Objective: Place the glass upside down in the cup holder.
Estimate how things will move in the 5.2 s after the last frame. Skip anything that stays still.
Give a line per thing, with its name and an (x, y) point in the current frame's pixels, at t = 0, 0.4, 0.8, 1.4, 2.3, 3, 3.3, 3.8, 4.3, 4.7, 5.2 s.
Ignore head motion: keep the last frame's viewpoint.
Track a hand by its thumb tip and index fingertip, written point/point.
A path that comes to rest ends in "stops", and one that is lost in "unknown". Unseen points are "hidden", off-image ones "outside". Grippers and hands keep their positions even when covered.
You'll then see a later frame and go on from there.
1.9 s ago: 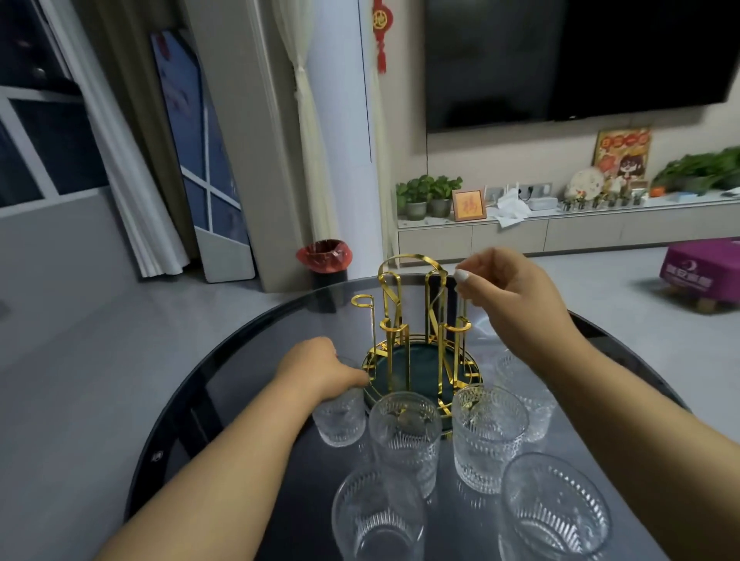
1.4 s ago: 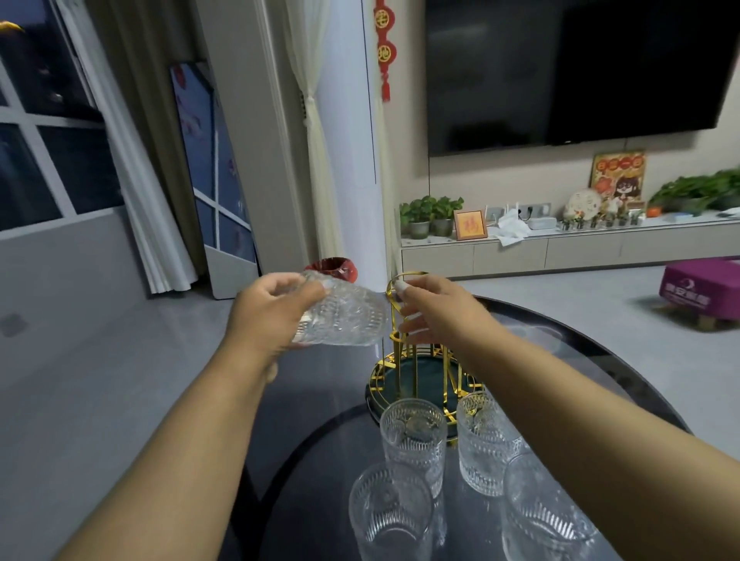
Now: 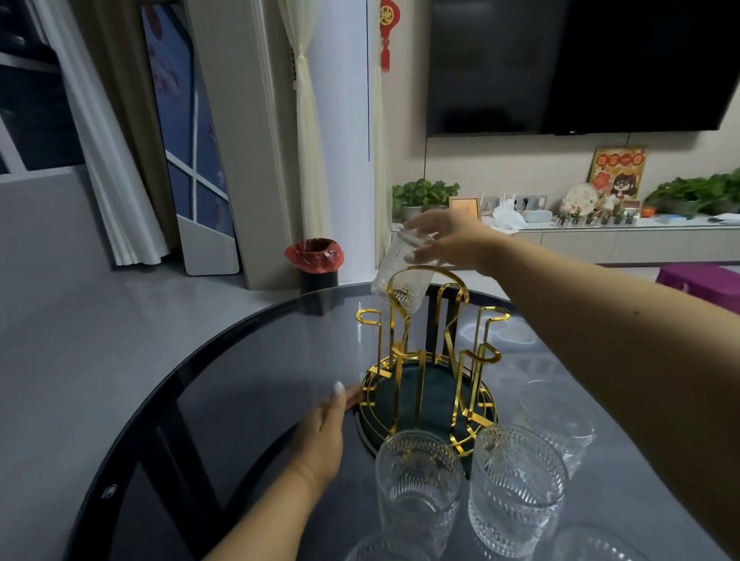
clear ribbed glass: (404, 273) (401, 292) (401, 310) stops
clear ribbed glass: (555, 426) (555, 426) (555, 426) (555, 426) (558, 441) (592, 290) (549, 252) (492, 244) (462, 277) (452, 294) (451, 315)
right hand: (409, 260)/(404, 228) (412, 288)/(388, 257) (410, 313)/(385, 275) (431, 294)/(402, 260) (515, 410)/(543, 386) (614, 268)/(586, 305) (558, 251)/(536, 252) (468, 255)/(495, 228) (443, 287)/(472, 251) (436, 306)/(465, 265) (445, 330)/(460, 282)

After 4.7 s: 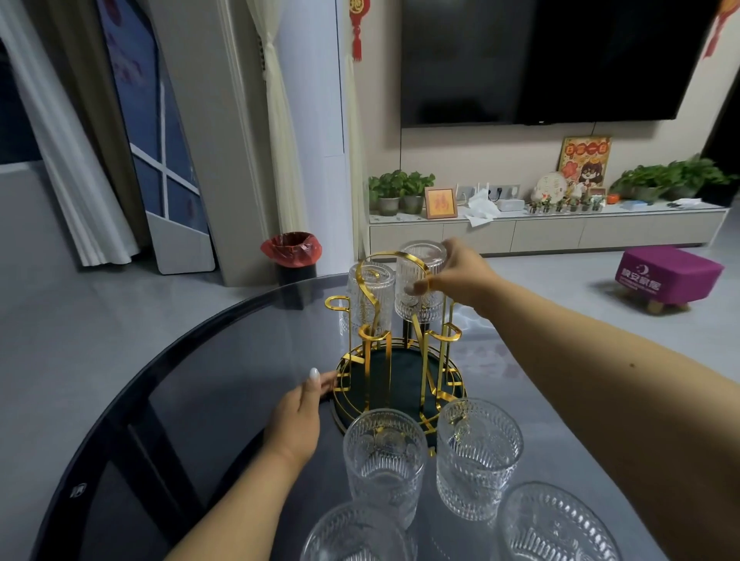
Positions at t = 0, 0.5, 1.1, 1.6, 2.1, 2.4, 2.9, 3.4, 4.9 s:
clear ribbed glass: (420, 280) (420, 300) (418, 300) (420, 306) stops
clear ribbed glass: (476, 458) (476, 458) (476, 458) (476, 458) (478, 469) (478, 464) (506, 386) (526, 274) (456, 323)
right hand: (403, 291)/(432, 251) (413, 314)/(428, 268) (419, 302)/(424, 274) (455, 269)/(493, 283) (438, 478)/(458, 413) (444, 477)/(459, 422) (483, 350)/(521, 372) (549, 242)/(530, 290) (445, 362)/(468, 305)

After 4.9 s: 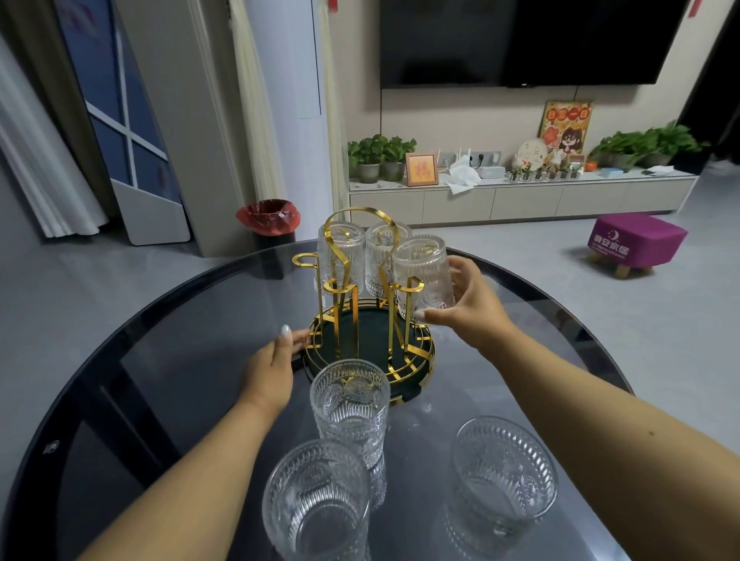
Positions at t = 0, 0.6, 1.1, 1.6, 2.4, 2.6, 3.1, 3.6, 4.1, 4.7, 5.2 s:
clear ribbed glass: (350, 408) (350, 408) (350, 408) (350, 417) (368, 361) (357, 332) (368, 262) (338, 198) (313, 224) (312, 265) (311, 291)
left hand: (282, 326)/(312, 332) (283, 327)/(311, 330) (284, 326)/(313, 331) (283, 325)/(314, 330) (285, 323)/(314, 333) (292, 341)/(308, 350) (277, 321)/(315, 329) (267, 322)/(310, 328) stops
right hand: (413, 316)/(436, 262) (415, 315)/(439, 262) (399, 243)/(412, 244) (298, 410)/(340, 345) (359, 324)/(386, 334) (381, 300)/(373, 342) (400, 285)/(337, 269) (311, 203)/(327, 184) (277, 226)/(335, 194) (283, 262)/(338, 233) (290, 284)/(325, 278)

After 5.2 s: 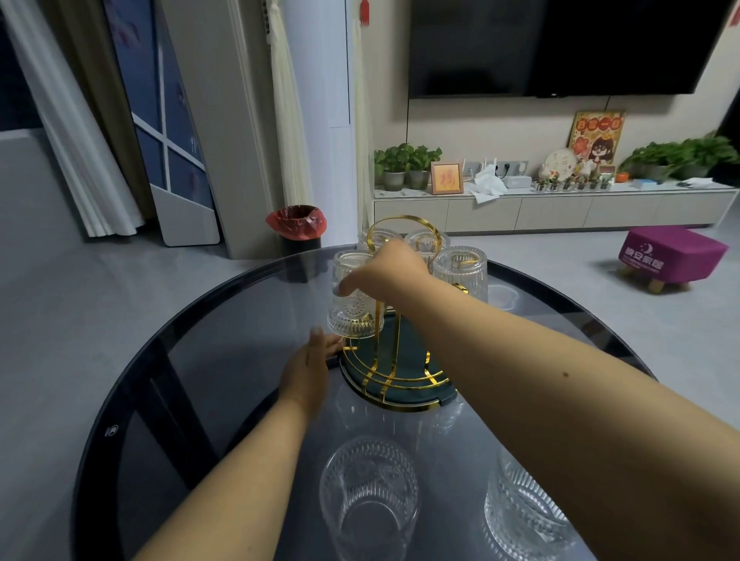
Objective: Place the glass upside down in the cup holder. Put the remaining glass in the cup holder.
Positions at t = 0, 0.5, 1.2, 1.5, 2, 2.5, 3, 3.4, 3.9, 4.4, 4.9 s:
clear ribbed glass: (370, 499) (370, 499) (370, 499) (370, 499) (367, 508) (384, 382) (417, 291) (424, 246) (401, 275) (396, 309) (390, 320)
left hand: (313, 322)/(347, 333) (312, 322)/(345, 332) (316, 324)/(345, 334) (318, 320)/(348, 343) (314, 322)/(351, 340) (322, 332)/(336, 352) (319, 322)/(350, 340) stops
right hand: (335, 287)/(369, 282) (337, 286)/(369, 279) (359, 375)/(357, 330) (406, 519)/(331, 414) (400, 554)/(299, 465) (405, 366)/(379, 373) (423, 323)/(395, 302) (396, 269)/(438, 206) (375, 274)/(420, 228) (369, 293)/(415, 256) (365, 297)/(417, 299)

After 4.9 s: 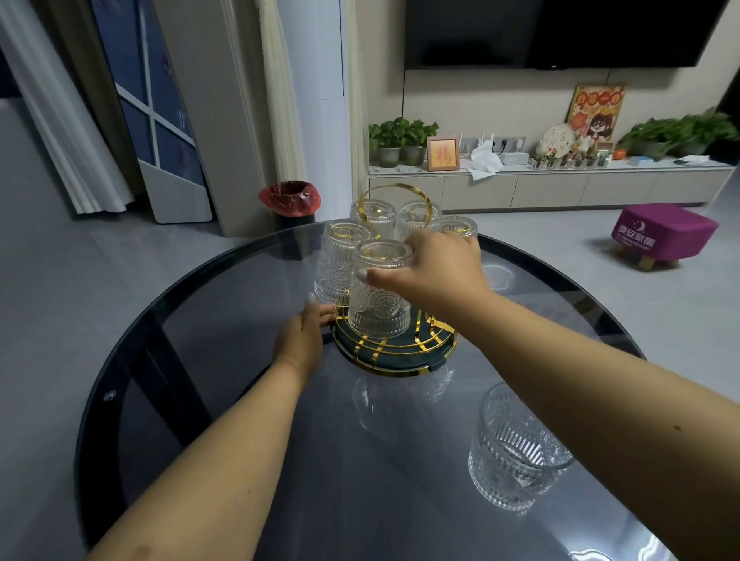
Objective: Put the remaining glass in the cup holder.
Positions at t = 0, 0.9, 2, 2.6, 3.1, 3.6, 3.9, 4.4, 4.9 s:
clear ribbed glass: (517, 449) (517, 449) (503, 436) (506, 239) (470, 211) (450, 251) (445, 267) (442, 287) (439, 291)
right hand: (355, 263)/(407, 267) (408, 239)/(438, 247) (524, 455)/(473, 383) (535, 278)/(473, 254) (442, 254)/(482, 211) (425, 286)/(461, 241) (422, 304)/(463, 254) (421, 320)/(462, 273) (420, 323)/(462, 273)

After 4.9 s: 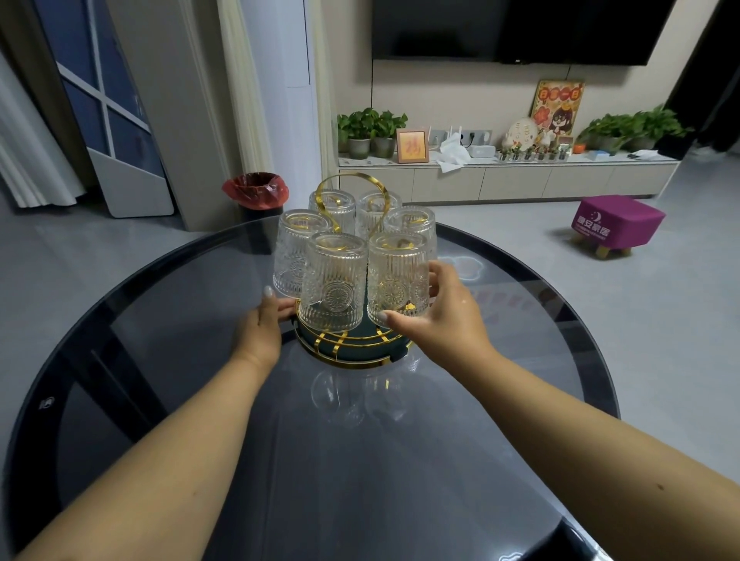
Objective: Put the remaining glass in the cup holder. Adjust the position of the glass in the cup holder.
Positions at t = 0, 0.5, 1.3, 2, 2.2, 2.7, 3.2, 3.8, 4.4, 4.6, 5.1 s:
clear ribbed glass: (414, 224) (414, 224) (413, 235) (416, 232) (415, 232) (417, 234) (423, 236) stops
right hand: (378, 314)/(420, 263) (418, 192)/(442, 177) (387, 218)/(407, 202) (425, 233)/(404, 199) (425, 236)/(403, 200) (424, 238)/(409, 195) (435, 238)/(423, 200) (385, 209)/(378, 171) (377, 223)/(367, 172) (374, 214)/(369, 166) (378, 216)/(372, 173)

